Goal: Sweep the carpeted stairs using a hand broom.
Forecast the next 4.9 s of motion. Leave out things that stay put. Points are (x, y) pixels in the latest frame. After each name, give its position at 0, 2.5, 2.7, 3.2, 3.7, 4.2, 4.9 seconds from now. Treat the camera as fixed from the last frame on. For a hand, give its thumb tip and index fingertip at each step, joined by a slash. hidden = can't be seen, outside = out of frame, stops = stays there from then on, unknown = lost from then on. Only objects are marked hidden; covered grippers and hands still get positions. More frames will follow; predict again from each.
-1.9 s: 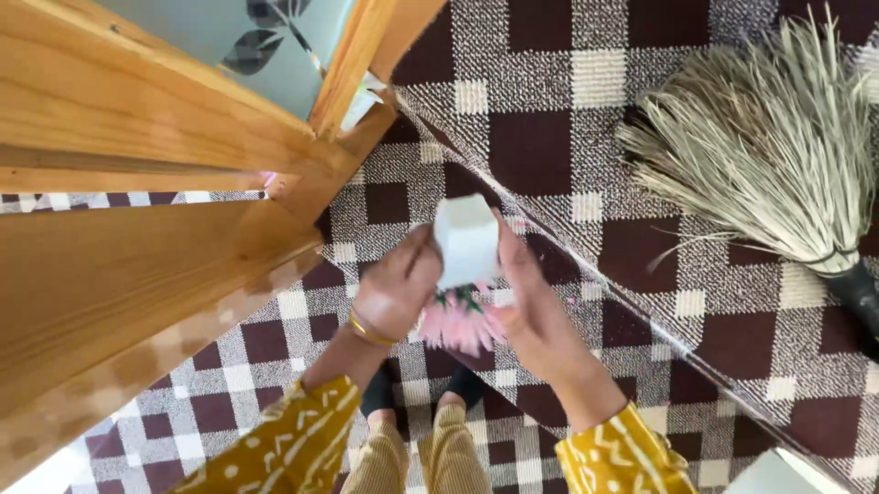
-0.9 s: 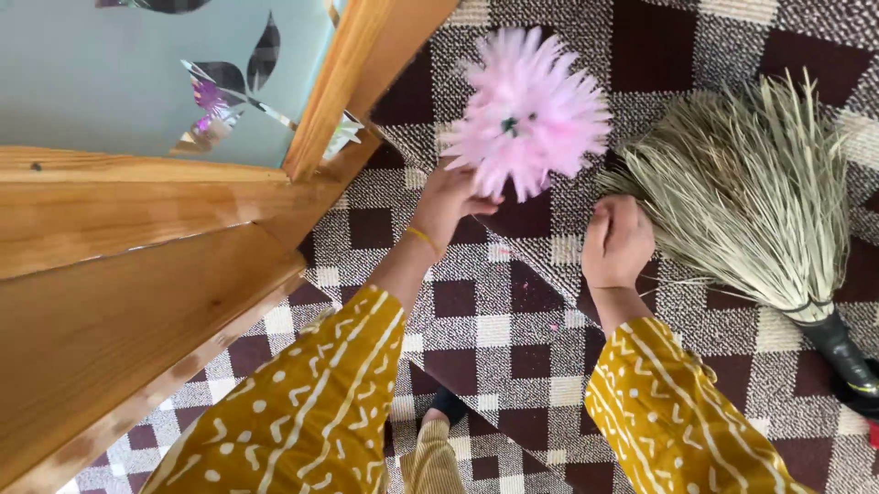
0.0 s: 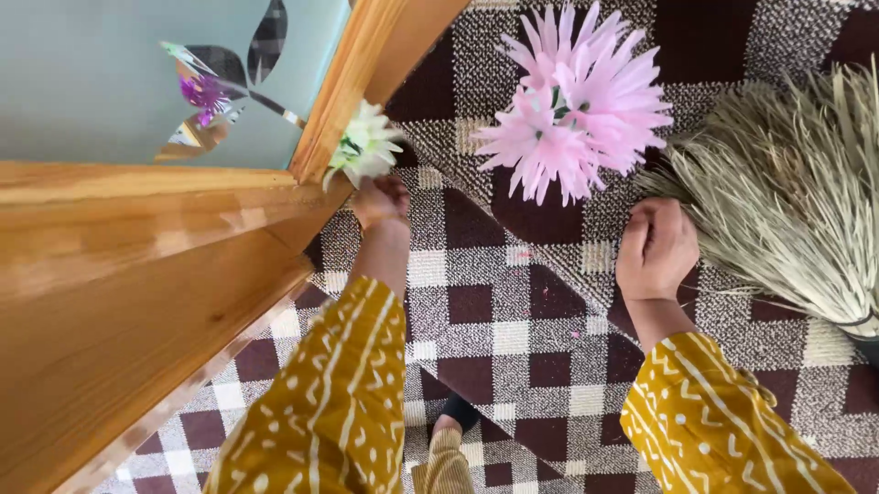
straw hand broom with black handle: (841, 281) outside (399, 458) (392, 399) (391, 277) (428, 318) (410, 332)
white artificial flowers in white pot: (361, 145) (729, 262) stops
left hand: (366, 176)/(381, 180) (372, 392)/(382, 394) (311, 396)/(316, 389) (292, 378)/(299, 371) (321, 368)/(325, 360) (328, 357)/(332, 353) (339, 376)/(341, 371)
right hand: (643, 215)/(638, 214) outside outside outside (405, 391)/(404, 416) (460, 454)/(425, 452) (420, 441)/(412, 456)

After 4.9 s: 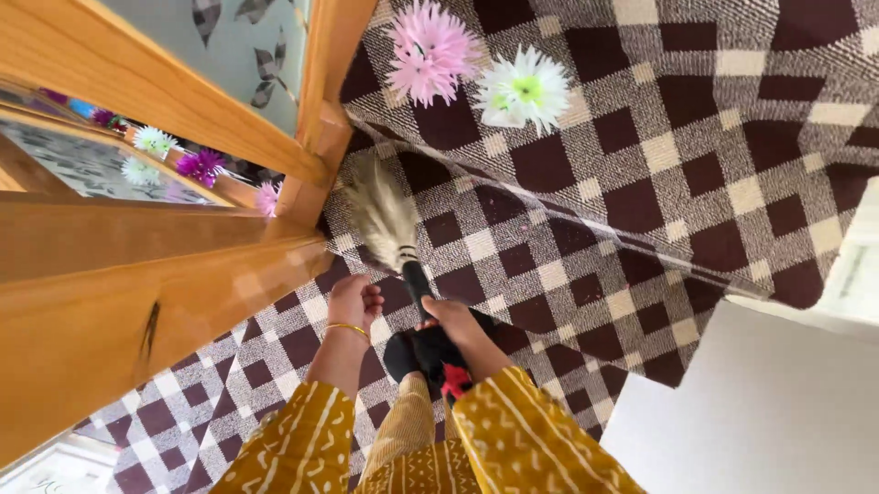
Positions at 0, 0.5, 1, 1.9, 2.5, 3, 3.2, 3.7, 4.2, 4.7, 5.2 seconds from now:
straw hand broom with black handle: (408, 258) (516, 313) (680, 216) (681, 180) stops
white artificial flowers in white pot: (522, 92) (522, 92) (522, 92) (517, 78) (311, 191) (315, 212) (295, 211) (266, 203) (273, 217) (282, 201) (282, 201)
left hand: (365, 279)/(366, 279) (409, 288)/(410, 288) (440, 270)/(441, 270) (475, 140)/(479, 145) (329, 238)/(342, 234) (354, 249)/(368, 245) (334, 245)/(348, 242) (301, 218)/(308, 211) (312, 222)/(314, 219) (378, 173)/(380, 177) (441, 94)/(439, 87)
right hand: (429, 299)/(430, 318) (582, 369)/(590, 349) (815, 238)/(799, 210) (555, 158)/(565, 148) (464, 173)/(480, 128) (460, 195)/(488, 130) stops

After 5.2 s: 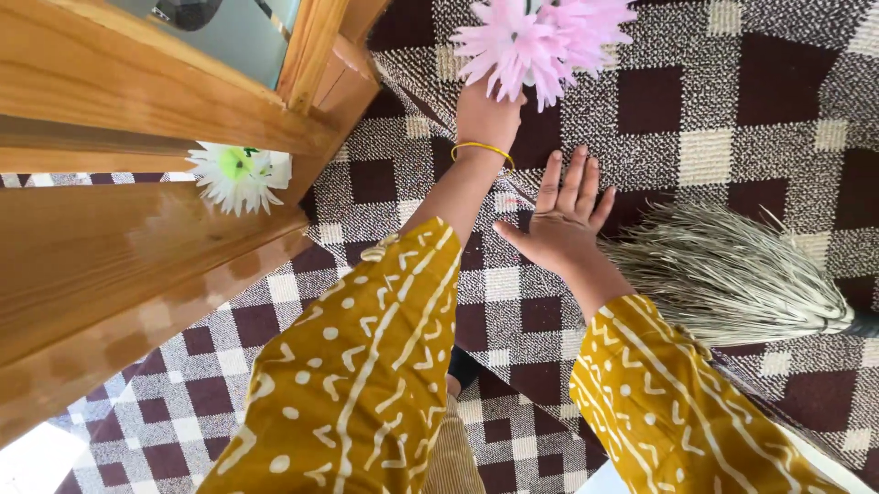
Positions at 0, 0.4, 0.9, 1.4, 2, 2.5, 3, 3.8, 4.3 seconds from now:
pink artificial flowers in white pot: (536, 41) (413, 136) (352, 93) (347, 97) (346, 104) (345, 101) (339, 95) (340, 85) (344, 89)
left hand: (520, 81)/(519, 69) (404, 181)/(420, 186) (357, 123)/(365, 130) (346, 109)/(355, 111) (353, 117)/(361, 121) (353, 108)/(367, 118) (354, 113)/(367, 113) (355, 91)/(384, 102) (378, 109)/(394, 117)

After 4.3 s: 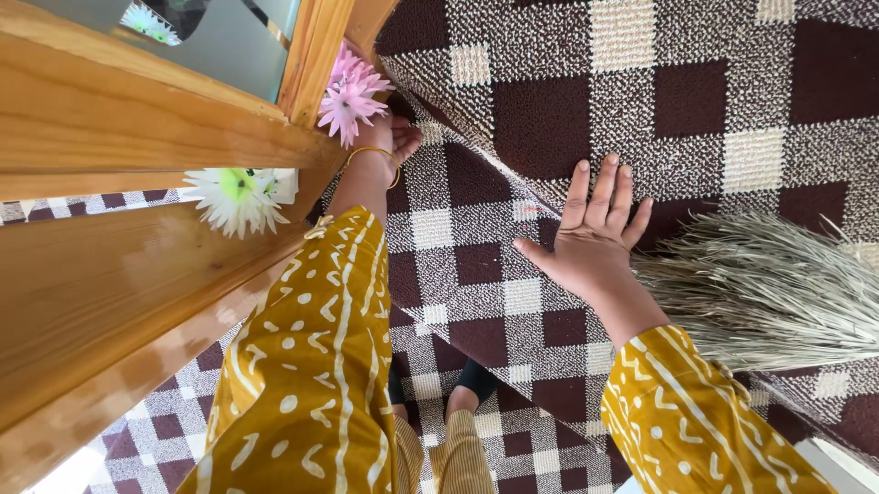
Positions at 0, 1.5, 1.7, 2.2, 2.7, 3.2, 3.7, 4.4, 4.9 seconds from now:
straw hand broom with black handle: (831, 305) (831, 305) (843, 314) (811, 318) (763, 433) outside outside outside outside
left hand: (388, 114)/(404, 123) (543, 227)/(551, 233) (569, 230)/(574, 235) (564, 222)/(566, 223) (526, 258)/(530, 260) outside outside outside outside
right hand: (515, 243)/(590, 162) outside outside (878, 348)/outside outside outside outside outside outside

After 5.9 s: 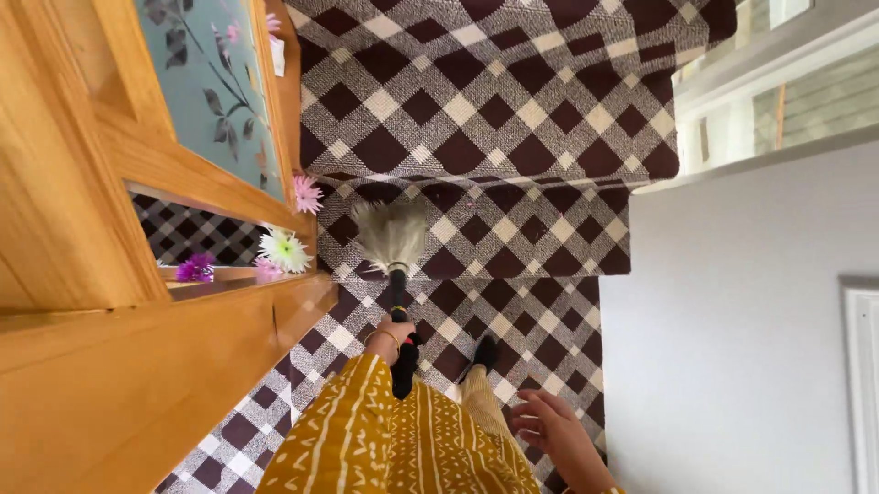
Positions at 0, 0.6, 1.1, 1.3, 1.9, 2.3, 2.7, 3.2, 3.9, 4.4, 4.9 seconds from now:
straw hand broom with black handle: (398, 274) (397, 280) (367, 247) (413, 264) (430, 277) (525, 312) (607, 304) (617, 297) (618, 274) (608, 264) (627, 298)
left hand: (411, 326)/(405, 323) (402, 322)/(398, 318) (388, 292)/(381, 288) (402, 310)/(398, 305) (424, 328)/(420, 321) (516, 402)/(494, 344) (555, 337)/(555, 327) (549, 304)/(551, 305) (553, 286)/(553, 284) (546, 278)/(545, 276) (546, 284)/(547, 282)
right hand: (532, 392)/(516, 392) (526, 388)/(511, 386) (517, 378)/(502, 376) (521, 390)/(506, 388) (523, 403)/(509, 400) (509, 354)/(492, 369) (598, 359)/(596, 356) (626, 341)/(620, 328) (638, 326)/(630, 298) (618, 310)/(615, 298) (629, 342)/(632, 324)

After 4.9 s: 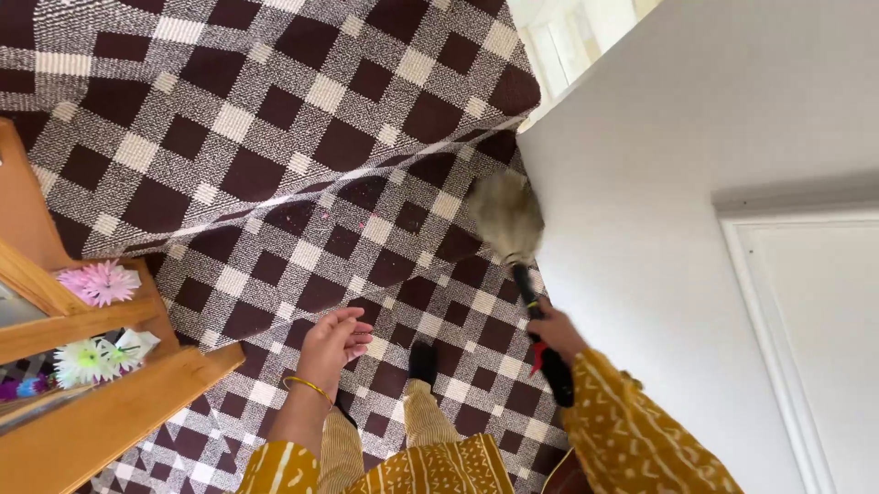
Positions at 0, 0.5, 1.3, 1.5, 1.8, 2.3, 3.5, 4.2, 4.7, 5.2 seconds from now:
straw hand broom with black handle: (519, 272) (535, 251) (513, 238) (462, 274) (501, 284) (462, 301) (441, 285) (435, 295) (449, 286) (466, 257)
left hand: (351, 321)/(361, 312) (361, 321)/(371, 313) (343, 345)/(351, 336) (343, 357)/(351, 348) (298, 374)/(304, 363) (326, 329)/(329, 322) (328, 324)/(337, 320) (326, 322)/(335, 319) (332, 319)/(340, 317) (334, 318)/(342, 314)
right hand: (529, 327)/(535, 300) (552, 321)/(558, 287) (515, 288)/(520, 267) (490, 334)/(488, 292) (529, 360)/(537, 323) (494, 378)/(498, 341) (462, 331)/(468, 299) (455, 342)/(456, 310) (457, 331)/(466, 302) (471, 288)/(481, 266)

